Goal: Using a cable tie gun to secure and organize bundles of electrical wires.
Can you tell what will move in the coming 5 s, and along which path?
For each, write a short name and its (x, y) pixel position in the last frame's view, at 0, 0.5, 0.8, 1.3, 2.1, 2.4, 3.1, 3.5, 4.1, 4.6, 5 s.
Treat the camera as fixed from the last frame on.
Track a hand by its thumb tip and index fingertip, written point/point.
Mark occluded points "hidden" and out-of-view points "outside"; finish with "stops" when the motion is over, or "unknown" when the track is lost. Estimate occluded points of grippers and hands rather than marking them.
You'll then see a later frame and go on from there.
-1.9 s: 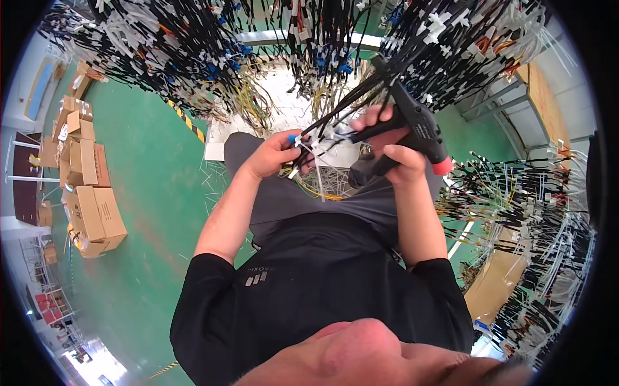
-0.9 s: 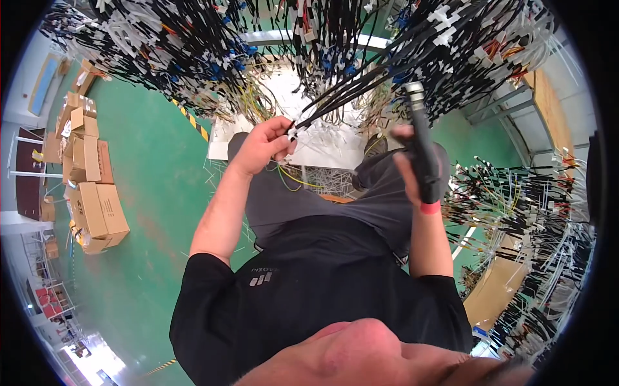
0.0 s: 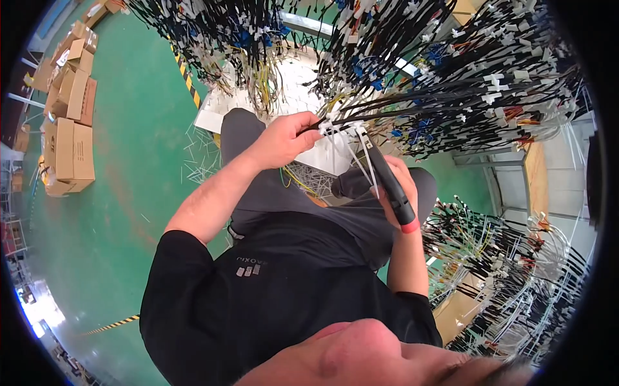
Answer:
black cable tie gun with red cap: (389, 181) (406, 190) (403, 194) (397, 201) (379, 194) (393, 196) (370, 202) (399, 197) (399, 196) (397, 201) (386, 203)
black wire harness with colored leads: (356, 113) (384, 122) (385, 126) (386, 129) (366, 117) (366, 115) (374, 116) (379, 121) (379, 126) (379, 128) (383, 133)
left hand: (319, 136)/(318, 138) (344, 143)/(333, 142) (348, 146)/(334, 148) (347, 153)/(335, 153) (327, 139)/(326, 139) (329, 134)/(329, 136) (345, 159)/(339, 125) (335, 139)/(343, 136) (335, 140)/(338, 148) (335, 142)/(341, 148) (337, 150)/(339, 151)
right hand: (372, 188)/(377, 163) (389, 200)/(394, 179) (392, 203)/(399, 179) (386, 207)/(393, 182) (382, 201)/(392, 180) (379, 205)/(386, 182) (369, 203)/(378, 182) (384, 210)/(389, 186) (381, 212)/(388, 185) (379, 215)/(386, 186) (370, 209)/(375, 190)

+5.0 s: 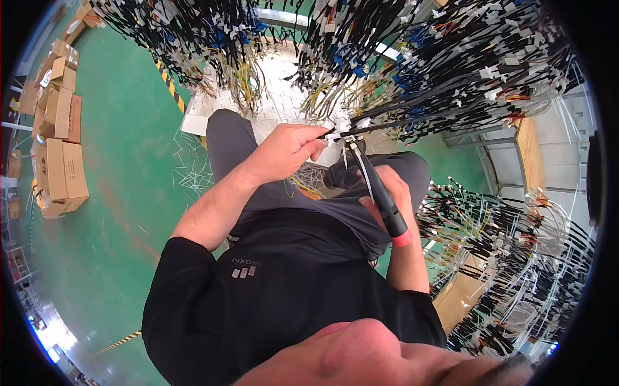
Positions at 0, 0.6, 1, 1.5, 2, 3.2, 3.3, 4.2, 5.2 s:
black cable tie gun with red cap: (378, 191) (359, 192) (368, 195) (359, 185) (359, 184) (350, 188) (352, 187) (382, 180) (373, 183)
black wire harness with colored leads: (368, 120) (355, 111) (361, 113) (354, 107) stops
left hand: (322, 141)/(324, 143) (311, 130)/(314, 117) (323, 143)/(322, 112) (310, 125)/(308, 117) (309, 124)/(312, 124) (314, 139)/(319, 110) (314, 137)/(319, 113) (313, 119)/(321, 129) (312, 119)/(320, 134)
right hand: (362, 198)/(366, 178) (360, 195)/(362, 170) (361, 192)/(366, 168) (355, 190)/(355, 166) (353, 191)/(350, 167) (348, 191)/(355, 167) (349, 190)/(358, 166) (364, 203)/(355, 179) (352, 198)/(356, 171)

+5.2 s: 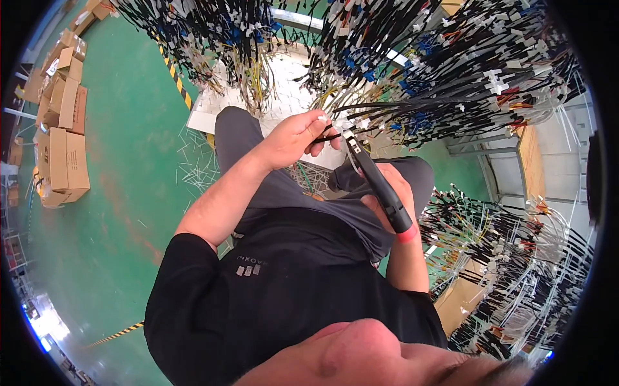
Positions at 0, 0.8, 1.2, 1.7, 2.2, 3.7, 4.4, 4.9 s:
black cable tie gun with red cap: (380, 183) (363, 190) (423, 167) (397, 153) (359, 163) (414, 153) (402, 180) (346, 179)
black wire harness with colored leads: (366, 111) (366, 118) (359, 107) (391, 121) (376, 116) (338, 56) (323, 35) (341, 78)
left hand: (324, 118)/(330, 134) (327, 134)/(327, 130) (322, 131)/(324, 117) (331, 141)/(345, 125) (322, 148)/(332, 132) (287, 59)/(279, 54) (260, 92)/(258, 98) (320, 138)/(312, 130)
right hand: (360, 197)/(364, 171) (361, 193)/(367, 183) (386, 174)/(400, 156) (370, 173)/(373, 146) (343, 176)/(342, 151) (402, 140)/(409, 110) (391, 175)/(404, 156) (348, 179)/(355, 158)

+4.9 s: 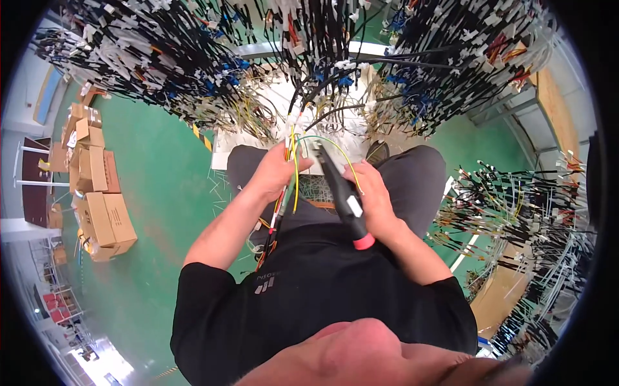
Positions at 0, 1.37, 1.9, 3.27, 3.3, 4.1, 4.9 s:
black cable tie gun with red cap: (343, 197) (355, 193) (347, 207) (352, 199) (351, 199) (358, 207) (370, 198)
black wire harness with colored leads: (314, 96) (309, 113) (308, 116) (304, 124) (303, 125) (312, 130) (311, 121)
left hand: (311, 163)/(303, 156) (282, 158)/(290, 167) (285, 161)/(292, 165) (274, 164)/(279, 178) (274, 164)/(279, 178) (292, 172)/(295, 186) (300, 170)/(298, 169)
right hand: (347, 195)/(346, 174) (345, 203)/(336, 186) (341, 211)/(333, 194) (345, 207)/(334, 188) (346, 205)/(335, 187) (344, 212)/(343, 198) (360, 212)/(352, 194)

